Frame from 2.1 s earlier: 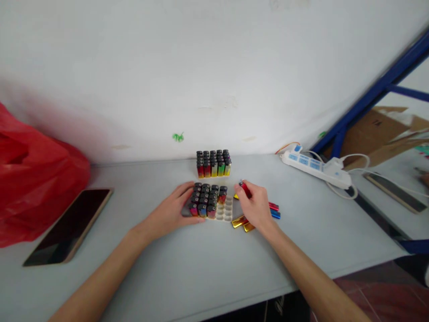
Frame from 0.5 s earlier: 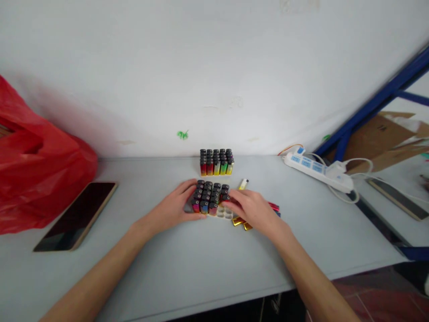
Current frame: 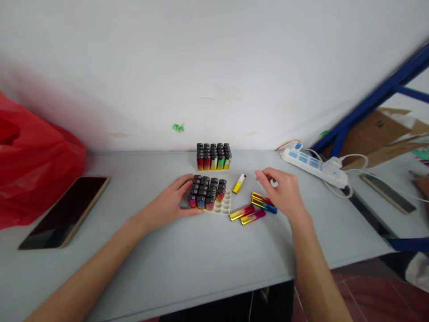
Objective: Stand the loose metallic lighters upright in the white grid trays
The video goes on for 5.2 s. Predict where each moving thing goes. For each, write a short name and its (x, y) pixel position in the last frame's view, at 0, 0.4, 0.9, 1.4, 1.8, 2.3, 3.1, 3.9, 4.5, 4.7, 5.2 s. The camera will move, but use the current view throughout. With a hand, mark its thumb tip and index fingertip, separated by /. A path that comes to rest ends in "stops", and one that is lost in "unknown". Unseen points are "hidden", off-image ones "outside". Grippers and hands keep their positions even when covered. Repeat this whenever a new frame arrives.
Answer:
magenta and gold lighter: (253, 216) (253, 216) (260, 220) (266, 187) (235, 178) (238, 183) (240, 180) (223, 197) (220, 197) stops
right hand: (256, 172)/(258, 183) (253, 178)/(252, 180) (268, 227)/(261, 220) (285, 162)/(276, 173) (235, 161)/(239, 178) (234, 173)/(236, 193) (238, 162)/(230, 180) (221, 198)/(228, 197) (240, 178)/(251, 193) (257, 170)/(258, 174) (265, 197)/(267, 193)

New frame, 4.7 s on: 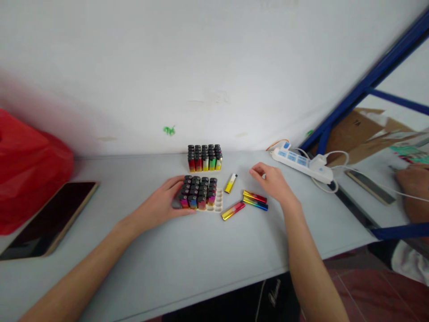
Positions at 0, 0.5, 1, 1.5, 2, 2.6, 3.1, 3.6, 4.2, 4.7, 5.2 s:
blue and gold lighter: (255, 203) (255, 203) (255, 203) (260, 205) (235, 156) (228, 179) (230, 178) (227, 190) (214, 203) (206, 202) (206, 202)
red and gold lighter: (255, 197) (255, 197) (246, 192) (251, 192) (251, 192) (251, 192) (251, 192) (251, 192) (251, 192) (251, 192) (249, 176)
right hand: (248, 170)/(249, 173) (256, 196)/(259, 192) (253, 191)/(254, 188) (268, 211)/(270, 207) (227, 153)/(229, 161) (217, 177)/(229, 189) (217, 175)/(222, 183) (220, 191)/(221, 194) (208, 210)/(211, 208) (241, 184)/(243, 178) (241, 178)/(241, 178)

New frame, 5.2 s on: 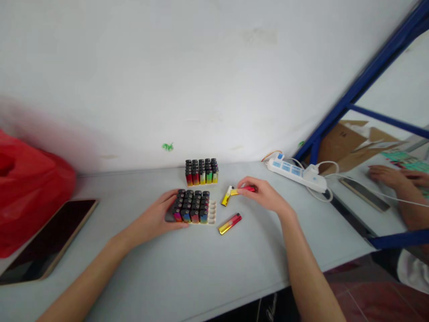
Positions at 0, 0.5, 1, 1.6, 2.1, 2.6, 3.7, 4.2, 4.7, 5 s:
red and gold lighter: (244, 190) (231, 188) (235, 188) (231, 190) (222, 194) (211, 197) stops
white and gold lighter: (227, 196) (227, 196) (227, 196) (227, 196) (227, 196) (227, 196) (233, 189) (233, 189) (227, 197) (223, 202)
right hand: (237, 191)/(238, 190) (233, 174)/(228, 183) (226, 182)/(236, 196) (221, 186)/(232, 199) (215, 193)/(224, 202) (213, 200)/(213, 197) (230, 173)/(235, 196) (231, 178)/(237, 198) unknown

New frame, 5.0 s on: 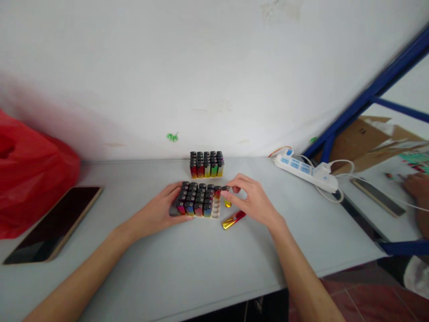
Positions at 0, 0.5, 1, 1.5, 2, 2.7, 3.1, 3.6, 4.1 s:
white and gold lighter: (227, 197) (222, 195) (217, 196) stops
red and gold lighter: (234, 219) (234, 219) (234, 221) (236, 197) (234, 188) (240, 187) (238, 188) (229, 201) (218, 201)
right hand: (221, 192)/(225, 194) (218, 195)/(224, 200) (229, 220)/(231, 211) (235, 203)/(239, 199) (230, 175)/(229, 183) (230, 181)/(239, 195) (229, 183)/(237, 196) (222, 193)/(229, 202) (214, 202)/(218, 207)

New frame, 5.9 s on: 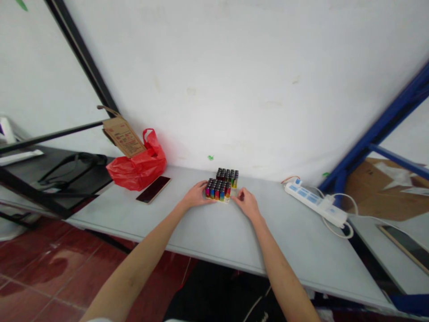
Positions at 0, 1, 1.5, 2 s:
right hand: (233, 196)/(237, 197) (243, 171)/(238, 171) (241, 171)/(235, 170) (237, 175)/(234, 175)

